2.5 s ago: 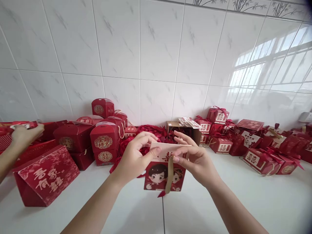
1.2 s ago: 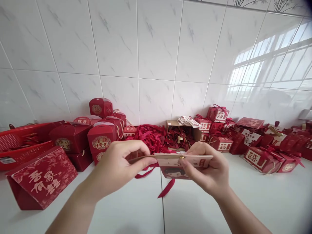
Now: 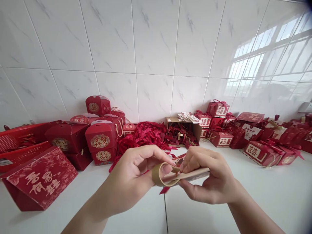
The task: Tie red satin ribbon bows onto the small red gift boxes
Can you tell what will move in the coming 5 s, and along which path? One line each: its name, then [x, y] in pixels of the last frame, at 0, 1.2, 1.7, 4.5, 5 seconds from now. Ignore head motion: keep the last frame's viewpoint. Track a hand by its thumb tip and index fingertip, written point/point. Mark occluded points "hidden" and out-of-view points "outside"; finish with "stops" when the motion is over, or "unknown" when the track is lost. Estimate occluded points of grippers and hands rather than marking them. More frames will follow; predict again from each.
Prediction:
cartoon couple gift box: [183, 172] [189, 164] [188, 163] hidden hidden
tan handle strap: [162, 175] [167, 198] [171, 199] hidden hidden
red floral gift box with calligraphy: [41, 180] [41, 180] [41, 180] hidden [60, 172]
left hand: [172, 171]/[174, 172] [171, 193]/[181, 197] [172, 190]/[183, 185] unknown
right hand: [180, 182]/[188, 180] [189, 183]/[187, 179] [191, 177]/[190, 176] [240, 127]/[238, 116] [244, 133]/[239, 120]

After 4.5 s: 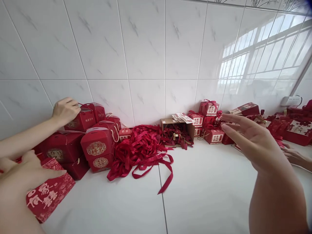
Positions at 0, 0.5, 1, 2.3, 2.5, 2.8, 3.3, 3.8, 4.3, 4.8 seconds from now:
red floral gift box with calligraphy: hidden [57, 183] [121, 175] [122, 154] [123, 156] [124, 156] [126, 156] [150, 172] [142, 183] [142, 183]
tan handle strap: hidden hidden hidden hidden hidden [183, 152] [184, 148] [186, 142] [165, 157] [167, 176]
right hand: [221, 127]/[220, 117] [223, 132]/[220, 121] [178, 150]/[179, 132] [179, 157]/[179, 153] [180, 159]/[180, 157] [190, 168]/[193, 167] [181, 151]/[182, 148] [182, 134]/[181, 135] [167, 161]/[158, 152] [164, 161]/[159, 154]

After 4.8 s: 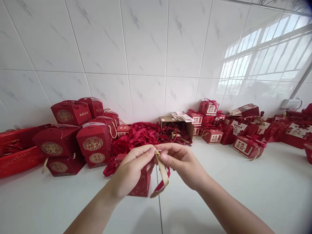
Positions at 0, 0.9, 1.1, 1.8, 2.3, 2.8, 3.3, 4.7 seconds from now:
red floral gift box with calligraphy: [139, 180] [139, 180] [139, 180] [148, 162] [157, 168] [163, 168] [164, 168] [160, 177]
tan handle strap: [163, 174] [169, 190] [167, 182] [166, 162] [165, 165] [171, 166] [155, 178] [149, 166]
left hand: [160, 149]/[156, 167] [164, 155]/[160, 174] [158, 154]/[153, 171] [145, 149]/[146, 144] [156, 155]/[157, 157] [165, 162]/[162, 156] [163, 158]/[153, 148] [154, 159]/[152, 162]
right hand: [161, 159]/[156, 152] [164, 172]/[168, 172] [163, 171]/[166, 169] [165, 159]/[168, 157] [163, 157]/[163, 156] [165, 153]/[172, 151] [162, 155]/[172, 157] [163, 175]/[173, 170]

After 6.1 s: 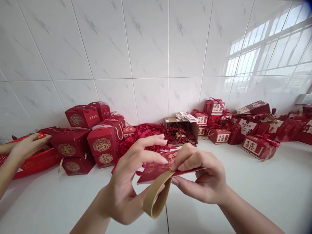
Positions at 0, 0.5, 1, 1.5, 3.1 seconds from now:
red floral gift box with calligraphy: [163, 167] [166, 164] [168, 159] [160, 163] [237, 112]
tan handle strap: [157, 194] [160, 203] [159, 183] [160, 172] [228, 102]
left hand: [157, 182]/[167, 166] [162, 184]/[173, 176] [167, 172]/[169, 170] [160, 164]/[167, 163] [164, 164]/[171, 155]
right hand: [174, 178]/[185, 180] [177, 182]/[188, 185] [175, 171]/[174, 162] [174, 162]/[171, 165] unknown

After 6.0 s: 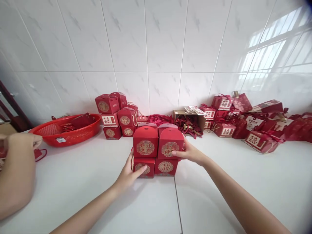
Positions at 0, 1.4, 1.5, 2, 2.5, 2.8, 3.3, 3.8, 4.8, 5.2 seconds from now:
red gift box with gold medallion: [146, 142] [124, 151] [124, 151] [124, 151] [126, 148] [127, 146] [126, 139] stops
red gift box with gold medallion: [144, 168] [144, 149] [144, 149] [144, 149] [144, 149] [144, 149] [144, 149] [144, 149] [145, 149] [145, 152]
red gift box with gold medallion: [171, 142] [182, 149] stops
red gift box with gold medallion: [166, 167] [163, 148] stops
short dark red strap: hidden hidden hidden hidden hidden [195, 136] [202, 129] hidden hidden hidden
left hand: [146, 163]/[137, 148] [116, 144]/[111, 136] [109, 136]/[102, 129] [138, 110]/[137, 107] [139, 138]/[136, 135] [140, 142]/[138, 143] unknown

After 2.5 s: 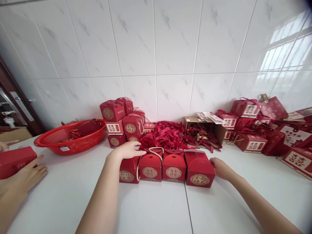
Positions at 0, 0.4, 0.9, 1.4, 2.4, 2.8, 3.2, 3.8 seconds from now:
red gift box with gold medallion: [129, 169] [130, 170] [125, 170] [125, 170] [125, 170] [125, 170] [125, 170] [139, 164]
red gift box with gold medallion: [151, 167] [151, 167] [151, 167] [151, 167] [153, 167] [153, 170] [155, 168] [164, 164]
red gift box with gold medallion: [199, 170] [199, 170] [199, 170] [199, 170] [199, 169] [200, 172] [204, 171] [219, 173]
red gift box with gold medallion: [174, 167] [174, 167] [174, 167] [174, 167] [176, 165] [176, 168] [179, 166] [190, 167]
short dark red strap: hidden [215, 151] [226, 144] hidden hidden hidden hidden hidden
left hand: [146, 152]/[142, 146] [147, 157]/[145, 156] unknown
right hand: [209, 167]/[209, 168] [215, 148]/[217, 152] [224, 142]/[224, 142] [201, 167]/[197, 146] [183, 167]/[180, 152] [183, 172]/[182, 143] [183, 175]/[181, 146] [194, 176]/[188, 149]

